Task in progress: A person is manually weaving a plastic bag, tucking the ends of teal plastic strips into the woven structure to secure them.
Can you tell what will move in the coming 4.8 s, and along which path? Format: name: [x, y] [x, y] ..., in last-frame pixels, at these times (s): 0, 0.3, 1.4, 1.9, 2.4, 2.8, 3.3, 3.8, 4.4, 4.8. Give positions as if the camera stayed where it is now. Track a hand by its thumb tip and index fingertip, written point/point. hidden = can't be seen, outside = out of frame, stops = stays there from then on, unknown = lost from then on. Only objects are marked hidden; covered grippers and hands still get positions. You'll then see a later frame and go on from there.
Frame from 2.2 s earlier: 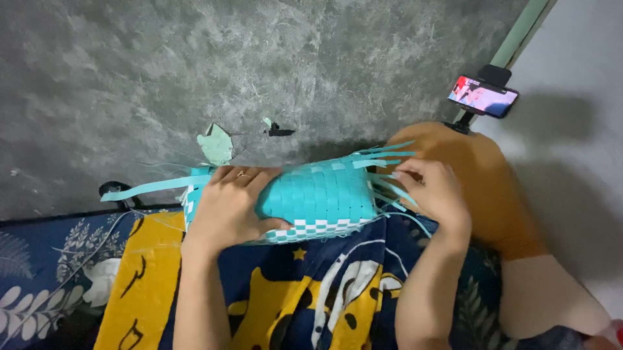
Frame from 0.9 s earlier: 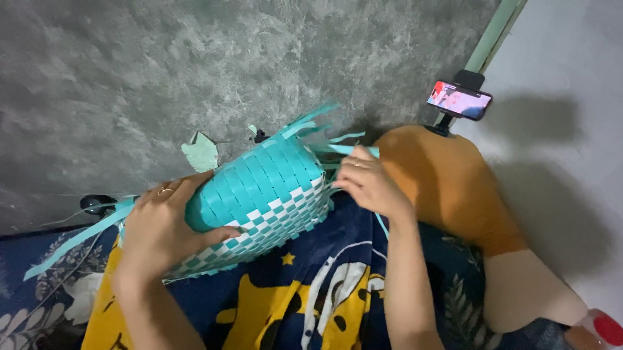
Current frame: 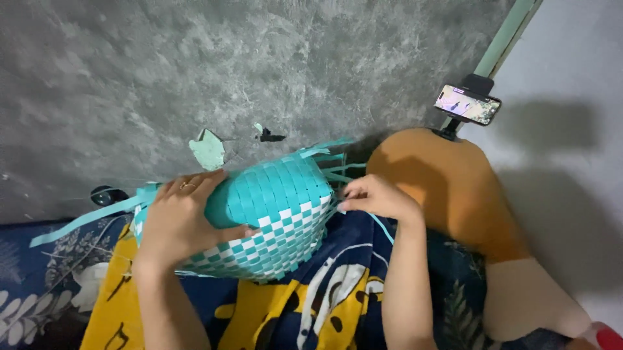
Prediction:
teal and white woven plastic bag: [238, 216] [237, 215] [244, 212] [248, 220] [251, 212] [254, 213] [262, 229] [263, 236] stops
long teal plastic strip: [365, 210] [358, 206] [408, 233] [333, 179] [345, 183] [338, 178] [350, 187] [360, 196] [347, 200] [350, 201]
left hand: [252, 235]/[225, 170] [254, 232]/[224, 168] [262, 232]/[229, 171] [268, 245]/[234, 182] [271, 240]/[232, 183] [271, 234]/[248, 179] [300, 260]/[271, 194] [302, 273]/[277, 205] stops
right hand: [339, 207]/[348, 211] [332, 187]/[333, 196] [425, 193]/[432, 207] [351, 188]/[341, 171] [360, 186]/[354, 181] [353, 183]/[348, 180] [361, 189]/[361, 190] [370, 190]/[372, 196] [351, 193]/[355, 197] [354, 191]/[362, 200]

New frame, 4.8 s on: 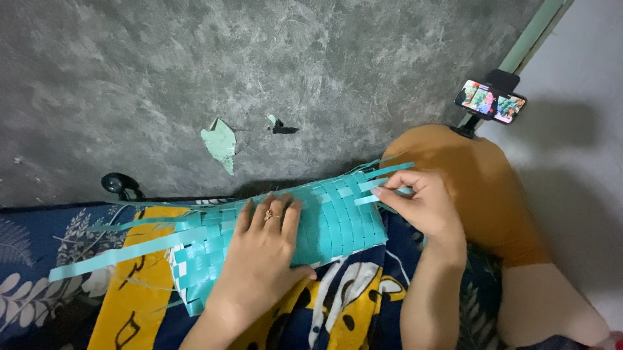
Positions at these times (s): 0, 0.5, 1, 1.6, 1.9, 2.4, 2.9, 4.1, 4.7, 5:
long teal plastic strip: [370, 199] [365, 191] [359, 190] [362, 195] [368, 201] [376, 196] [369, 201] [337, 204] [354, 217] [349, 202]
left hand: [317, 276]/[297, 205] [316, 276]/[298, 203] [319, 274]/[297, 200] [319, 271]/[297, 198] [320, 274]/[302, 200] [318, 271]/[300, 199] [320, 275]/[303, 202] [335, 240]/[289, 189] [322, 246]/[294, 206] [321, 238]/[283, 200]
right hand: [375, 189]/[383, 199] [345, 189]/[363, 204] [351, 190]/[363, 199] [364, 193]/[365, 182] [366, 196]/[367, 189] [391, 202]/[384, 194] [358, 212]/[355, 187] [343, 208]/[336, 208] [361, 215]/[369, 231] [337, 202]/[350, 213]

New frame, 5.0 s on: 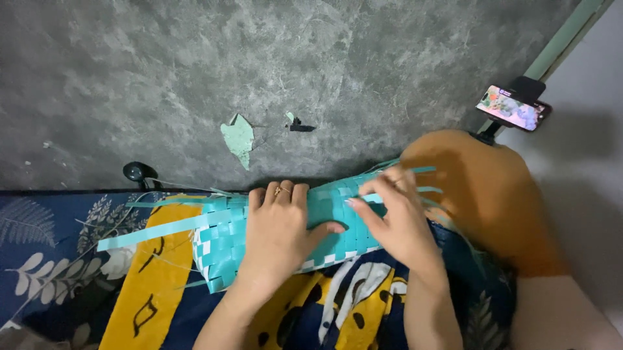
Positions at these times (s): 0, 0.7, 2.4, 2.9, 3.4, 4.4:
teal and white woven plastic bag: [296, 227] [294, 227] [261, 246] [208, 246] [241, 239] [282, 242]
long teal plastic strip: [368, 198] [354, 190] hidden hidden hidden [345, 158]
left hand: [337, 232]/[302, 193] [343, 224]/[297, 193] [260, 203]/[257, 200] [255, 213]/[250, 208] [260, 208]/[262, 198] [306, 256]/[277, 204]
right hand: [356, 198]/[368, 209] [347, 187]/[355, 199] [323, 193]/[314, 176] unknown

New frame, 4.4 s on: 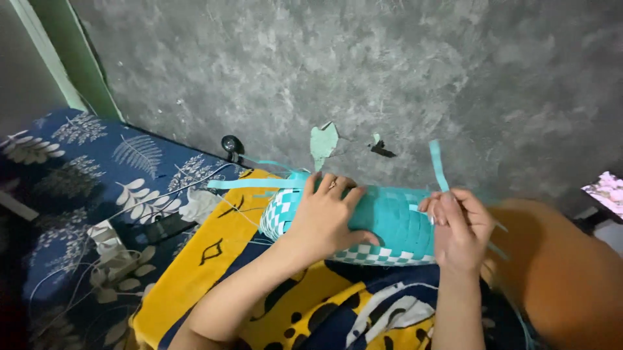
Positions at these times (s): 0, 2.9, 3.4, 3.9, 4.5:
teal and white woven plastic bag: [355, 224] [322, 218] [314, 210] [320, 216] [379, 223]
long teal plastic strip: [440, 170] hidden hidden hidden [419, 216]
left hand: [373, 244]/[363, 190] [350, 224]/[348, 206] [362, 211]/[360, 200] [368, 213]/[374, 198] [396, 260]/[382, 193]

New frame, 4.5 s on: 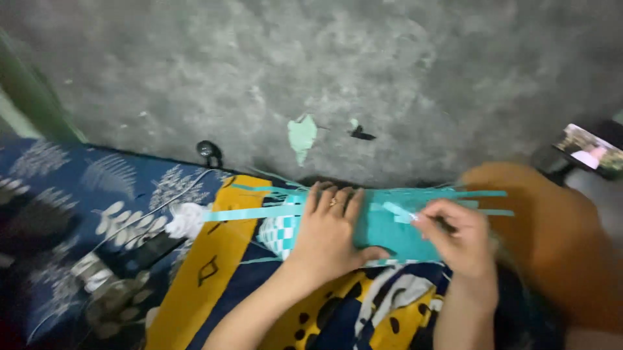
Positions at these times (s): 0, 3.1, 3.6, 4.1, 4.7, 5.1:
teal and white woven plastic bag: [362, 226] [322, 223] [330, 224] [337, 232] [355, 234] [370, 211]
long teal plastic strip: [401, 212] hidden hidden hidden [381, 199] [379, 206]
left hand: [384, 261]/[361, 193] [379, 238]/[381, 214] [366, 221]/[356, 194] [364, 211]/[348, 195] [352, 201]/[347, 197] [336, 161]/[334, 163]

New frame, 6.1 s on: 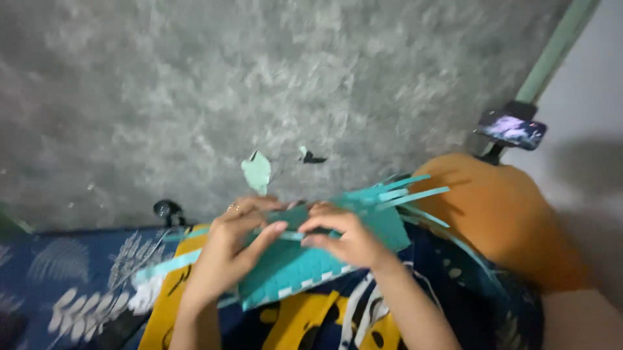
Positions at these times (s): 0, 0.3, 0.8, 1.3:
teal and white woven plastic bag: [311, 248] [311, 247] [318, 245] [299, 258]
long teal plastic strip: [292, 235] [296, 245] [292, 249] [307, 247]
left hand: [284, 227]/[276, 242] [295, 267]/[293, 211] [315, 269]/[301, 215] [314, 280]/[306, 224]
right hand: [302, 240]/[299, 236] [307, 240]/[298, 239] [311, 242]/[294, 238] [313, 253]/[317, 253]

